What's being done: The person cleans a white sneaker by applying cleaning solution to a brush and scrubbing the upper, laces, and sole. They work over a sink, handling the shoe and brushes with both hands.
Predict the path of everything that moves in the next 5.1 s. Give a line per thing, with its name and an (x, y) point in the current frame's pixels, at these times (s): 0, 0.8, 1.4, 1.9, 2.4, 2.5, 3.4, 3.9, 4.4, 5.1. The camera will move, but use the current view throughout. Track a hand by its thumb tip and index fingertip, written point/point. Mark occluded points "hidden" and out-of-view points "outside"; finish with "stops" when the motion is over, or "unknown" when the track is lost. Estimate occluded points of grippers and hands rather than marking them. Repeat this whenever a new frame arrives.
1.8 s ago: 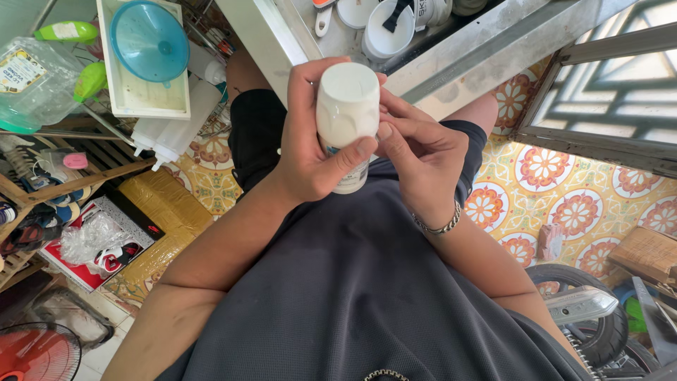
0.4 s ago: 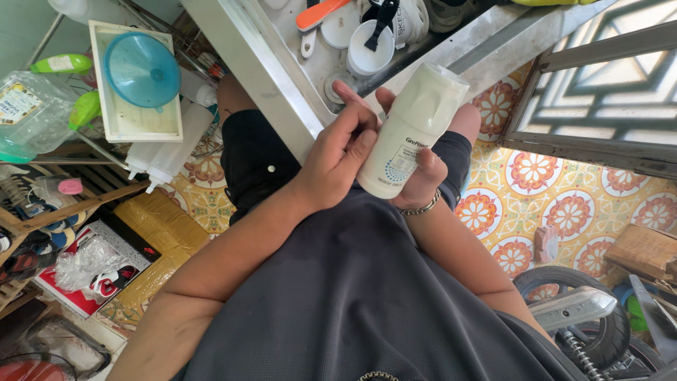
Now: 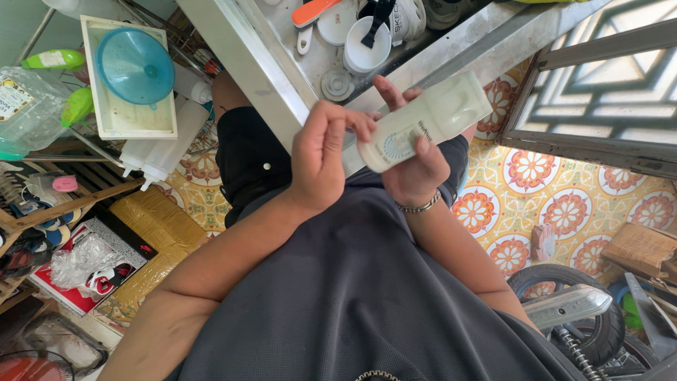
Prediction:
white plastic bottle: (425, 123) (490, 106) (480, 120) (480, 128) (471, 141) (473, 140) (372, 148) (358, 148) (399, 146) (384, 165)
white bottle cap: (479, 95) (549, 82) (546, 92) (558, 129) (548, 154) (551, 148) (380, 186) (356, 151) (406, 109) (386, 161)
printed plastic bottle wrapper: (404, 135) (473, 114) (460, 132) (454, 130) (443, 137) (443, 139) (356, 128) (326, 166) hidden hidden
left hand: (339, 122)/(352, 131) (382, 148)/(374, 130) (412, 164)/(410, 128) (408, 165)/(397, 126) (396, 151)/(392, 126) (397, 157)/(393, 141) (341, 110)/(334, 117) (306, 81)/(307, 87) (358, 30)/outside (368, 166)/(394, 117)
right hand: (423, 144)/(406, 96) (515, 110)/(483, 78) (487, 143)/(470, 100) (462, 150)/(475, 102) (435, 160)/(468, 114) (435, 162)/(465, 116) (333, 156)/(366, 115) (339, 177)/(362, 115) (370, 173)/(377, 145) (362, 179)/(374, 134)

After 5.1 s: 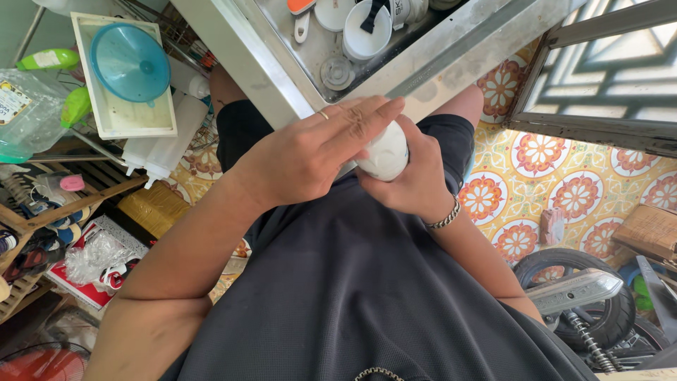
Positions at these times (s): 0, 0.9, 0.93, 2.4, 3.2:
white plastic bottle: (384, 156) (358, 169) (359, 171) (375, 180) (359, 140)
white bottle cap: (385, 151) (355, 156) (355, 154) (341, 155) (324, 152)
round foil seal: hidden hidden hidden (374, 177) (351, 150)
left hand: (366, 157)/(391, 104) (374, 133)/(362, 111) (375, 138)/(366, 115) (351, 163)/(354, 147) (348, 153)/(347, 145)
right hand: (362, 171)/(373, 123) (337, 176)/(347, 146) (336, 177)/(343, 147) (353, 190)/(363, 158) (323, 148)/(342, 114)

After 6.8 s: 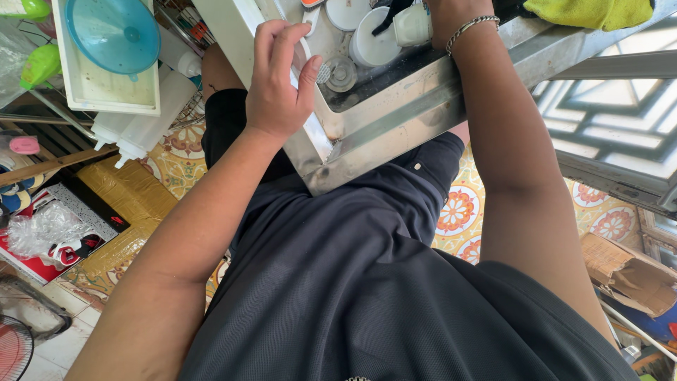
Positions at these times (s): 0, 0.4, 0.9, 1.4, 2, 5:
white plastic bottle: hidden (418, 25) (448, 12) (360, 129) (350, 149) hidden
white bottle cap: (304, 51) (302, 51) (302, 58) (356, 129) (354, 127) hidden
small black brush: (387, 19) (387, 19) (387, 19) (387, 19) (387, 19) (380, 39)
left hand: (319, 58)/(305, 32) (317, 58)/(304, 27) (323, 71)/(306, 34) (368, 149)/(375, 113) (364, 177)/(336, 96) unknown

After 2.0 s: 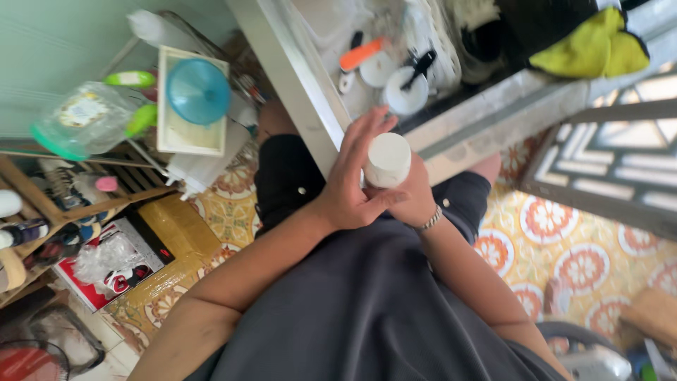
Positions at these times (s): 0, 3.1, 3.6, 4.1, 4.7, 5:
small black brush: (418, 70) (410, 86) (415, 87) (409, 90) (410, 88) (415, 83)
right hand: (363, 183)/(366, 152) (418, 76)/(420, 73) (424, 73)/(425, 69) (420, 74)/(420, 72) (421, 72)/(421, 70) (428, 66)/(428, 65)

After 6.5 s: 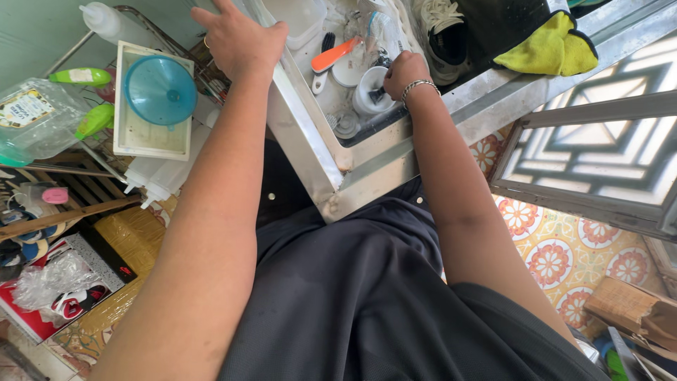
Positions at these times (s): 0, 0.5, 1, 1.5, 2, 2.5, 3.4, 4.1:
small black brush: (381, 91) (379, 82) (386, 92) (375, 109) (385, 60) (380, 80) stops
left hand: (276, 30)/outside (275, 31)/outside (298, 30)/outside (294, 32)/outside outside (277, 14)/outside stops
right hand: (390, 73)/(392, 74) (385, 72)/(384, 69) (389, 78)/(387, 76) (379, 94)/(383, 85) (388, 50)/(392, 46) (391, 69)/(399, 64) stops

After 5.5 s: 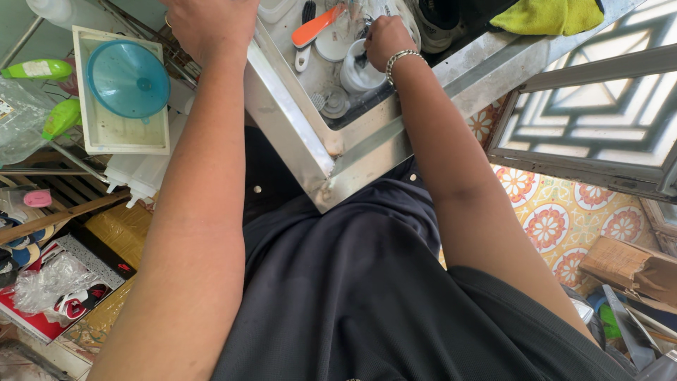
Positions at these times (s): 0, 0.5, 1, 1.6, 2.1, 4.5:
small black brush: (364, 57) (367, 64) (367, 55) (363, 64) (374, 75) (374, 75)
white sneaker: (398, 13) (398, 13) (398, 13) (398, 13) outside outside
left hand: outside outside/(208, 4) outside/(200, 6) (248, 14)/(210, 20) outside outside
right hand: (372, 41)/(379, 38) (370, 48)/(382, 37) (369, 45)/(375, 40) (369, 53)/(370, 50) (364, 13)/(369, 28) outside

